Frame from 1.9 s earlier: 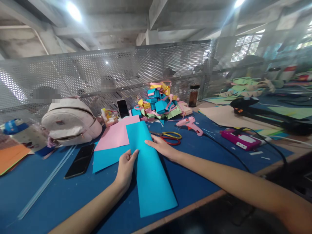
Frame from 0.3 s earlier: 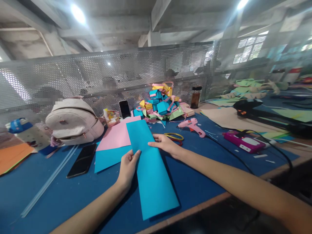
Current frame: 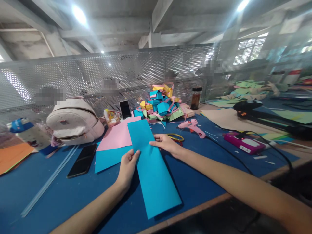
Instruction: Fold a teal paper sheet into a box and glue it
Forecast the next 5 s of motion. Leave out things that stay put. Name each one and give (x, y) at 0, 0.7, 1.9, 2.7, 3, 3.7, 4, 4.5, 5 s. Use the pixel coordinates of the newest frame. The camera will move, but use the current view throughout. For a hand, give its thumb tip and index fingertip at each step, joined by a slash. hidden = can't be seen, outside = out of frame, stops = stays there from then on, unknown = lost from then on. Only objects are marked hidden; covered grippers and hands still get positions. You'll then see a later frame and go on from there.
teal paper sheet: (152, 164) (151, 174) (157, 182) (156, 180) (156, 180) (158, 180) (157, 181) (151, 158) (143, 137)
left hand: (141, 149)/(143, 151) (127, 139)/(129, 139) (137, 145)/(138, 146) (134, 143)/(136, 142) (135, 143)/(136, 143) (139, 144)/(135, 134) (139, 144)/(136, 136) (153, 158)/(151, 154) (125, 141)/(129, 137)
right hand: (148, 144)/(148, 142) (146, 154)/(149, 151) (149, 138)/(147, 139) (146, 149)/(142, 132) (146, 149)/(142, 132) (147, 144)/(145, 135) (147, 146)/(145, 136) (158, 126)/(158, 124) (163, 127)/(164, 119)

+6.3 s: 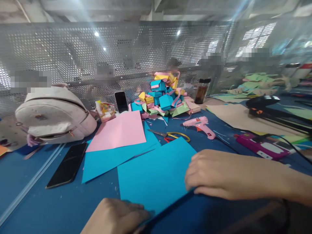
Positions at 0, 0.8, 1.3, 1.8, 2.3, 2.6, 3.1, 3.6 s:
teal paper sheet: (157, 175) (154, 171) (152, 166) (153, 166) (153, 166) (153, 166) (154, 164) (156, 164)
left hand: (144, 227)/(157, 216) (142, 210)/(153, 188) (136, 186)/(149, 180) (137, 189)/(149, 183) (137, 187)/(149, 180) (137, 186)/(150, 182) unknown
right hand: (195, 191)/(196, 192) (144, 159)/(151, 160) (144, 155)/(151, 157) (144, 154)/(151, 157) (144, 154)/(150, 157) (145, 157)/(149, 155) (150, 159)/(152, 151) (151, 155)/(150, 154)

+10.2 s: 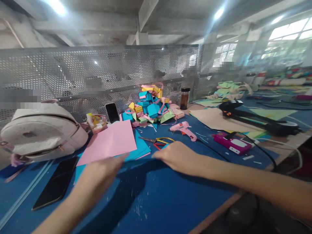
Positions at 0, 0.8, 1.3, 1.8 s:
teal paper sheet: (134, 167) (141, 137) (138, 154) (132, 186)
left hand: (115, 166)/(129, 157) (137, 164)/(129, 182) (121, 159)/(111, 172) (118, 177)/(102, 183)
right hand: (161, 154)/(159, 159) (150, 135)/(155, 143) (152, 141)/(150, 146) (155, 179)/(140, 164)

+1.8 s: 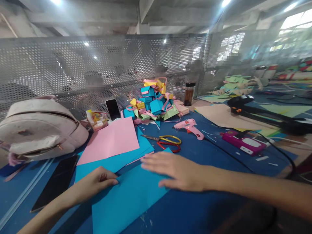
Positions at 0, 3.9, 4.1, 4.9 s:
teal paper sheet: (135, 190) hidden (148, 179) (143, 189)
right hand: (161, 184)/(144, 166) (202, 172)/(190, 167) (193, 166)/(185, 166) (168, 167)/(159, 158)

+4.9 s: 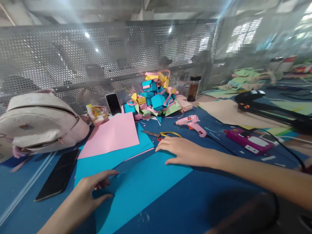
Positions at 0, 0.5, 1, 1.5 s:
teal paper sheet: (140, 185) (126, 149) (138, 176) (136, 177)
left hand: (109, 189)/(117, 173) (80, 163)/(90, 154) (107, 220)/(118, 197) (100, 198)/(113, 177)
right hand: (167, 164)/(158, 154) (165, 129)/(163, 131) unknown

